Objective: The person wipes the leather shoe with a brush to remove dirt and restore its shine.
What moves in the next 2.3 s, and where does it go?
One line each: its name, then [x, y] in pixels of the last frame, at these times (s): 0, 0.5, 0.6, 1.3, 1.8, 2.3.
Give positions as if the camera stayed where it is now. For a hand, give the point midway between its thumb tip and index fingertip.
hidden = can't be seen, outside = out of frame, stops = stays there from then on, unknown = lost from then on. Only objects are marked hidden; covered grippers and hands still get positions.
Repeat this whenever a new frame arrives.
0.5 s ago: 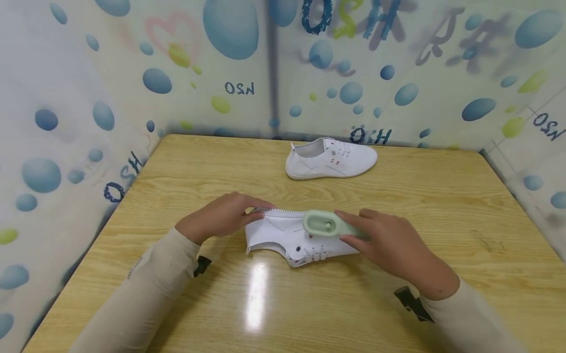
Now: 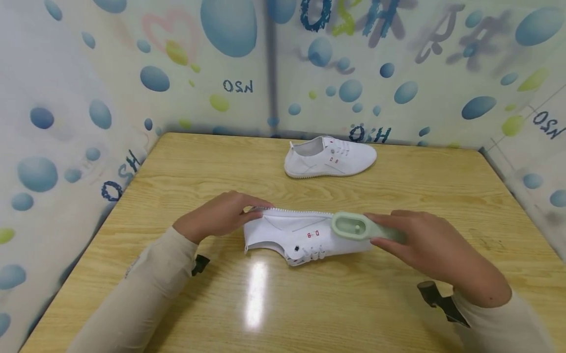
white leather shoe: [302, 234] [303, 235] [303, 237] [302, 234] [308, 228] [307, 209]
pale green shoe brush: [364, 227] [330, 220] [325, 221] [342, 226] [378, 197] [392, 203]
left hand: [263, 213] [264, 212] [264, 212] [263, 211] [265, 205] [262, 199]
right hand: [362, 230] [330, 223] [325, 222] [345, 229] [380, 209] [400, 212]

